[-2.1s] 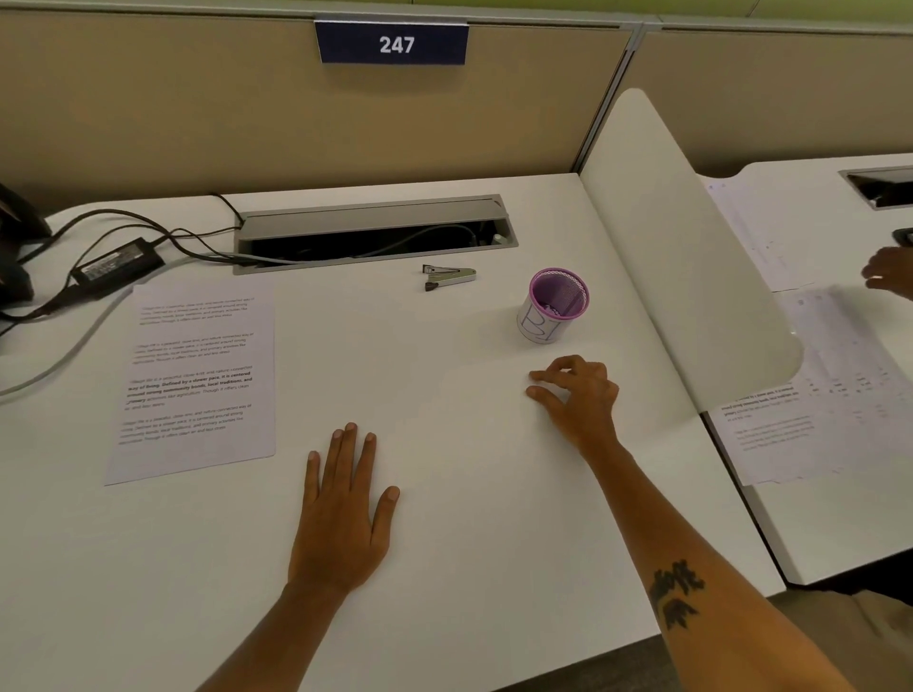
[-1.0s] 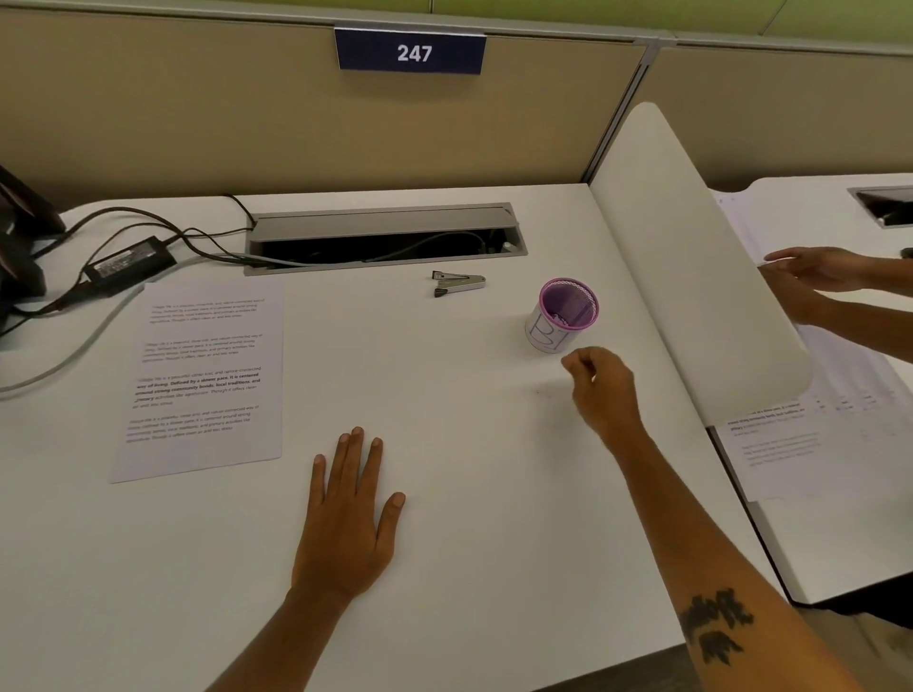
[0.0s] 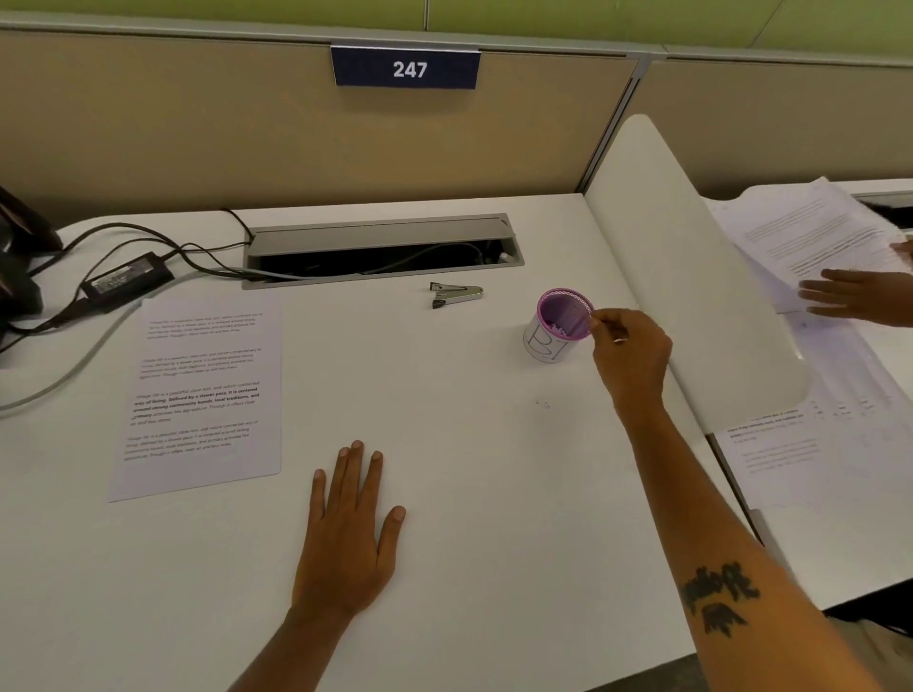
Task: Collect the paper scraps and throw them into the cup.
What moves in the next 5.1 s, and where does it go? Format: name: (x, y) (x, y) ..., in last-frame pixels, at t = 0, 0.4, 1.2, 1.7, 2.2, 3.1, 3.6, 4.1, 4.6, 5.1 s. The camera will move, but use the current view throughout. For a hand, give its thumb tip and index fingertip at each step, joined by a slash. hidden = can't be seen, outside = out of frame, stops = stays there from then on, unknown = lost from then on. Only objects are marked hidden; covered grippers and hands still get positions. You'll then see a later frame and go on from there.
tiny white paper scrap: (548, 405) (548, 405) (548, 405) (532, 396) (524, 397) (579, 307) hidden hidden hidden hidden
right hand: (596, 323)/(595, 319) (538, 435)/(567, 413) (528, 405)/(539, 403) (536, 401)/(533, 403) (534, 407)/(534, 410) (592, 306)/(593, 318) (596, 312)/(591, 307) (530, 429)/(553, 408) (533, 420)/(543, 396) (527, 400)/(531, 395)

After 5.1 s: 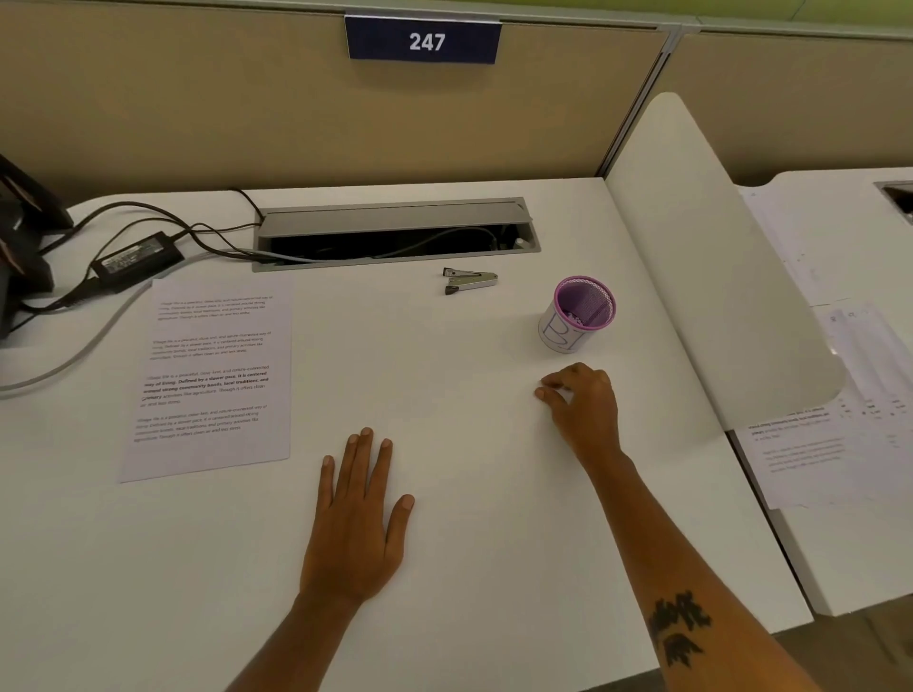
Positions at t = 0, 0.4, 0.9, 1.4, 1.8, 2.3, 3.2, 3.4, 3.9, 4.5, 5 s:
tiny white paper scrap: (539, 385) (537, 386) (536, 381) (572, 341) (597, 291) hidden hidden hidden hidden hidden hidden
tiny white paper scrap: hidden hidden hidden (539, 388) (539, 388) (539, 388) (537, 390) (537, 389) (538, 389) (593, 284) (597, 292)
right hand: (541, 391)/(545, 386) (545, 390)/(544, 389) (550, 404)/(547, 396) (595, 367)/(588, 369) (613, 294)/(607, 300) (610, 308)/(608, 305) (544, 392)/(542, 394) (555, 405)/(544, 402) (554, 407)/(544, 402) (611, 295)/(602, 291) (617, 304)/(604, 302)

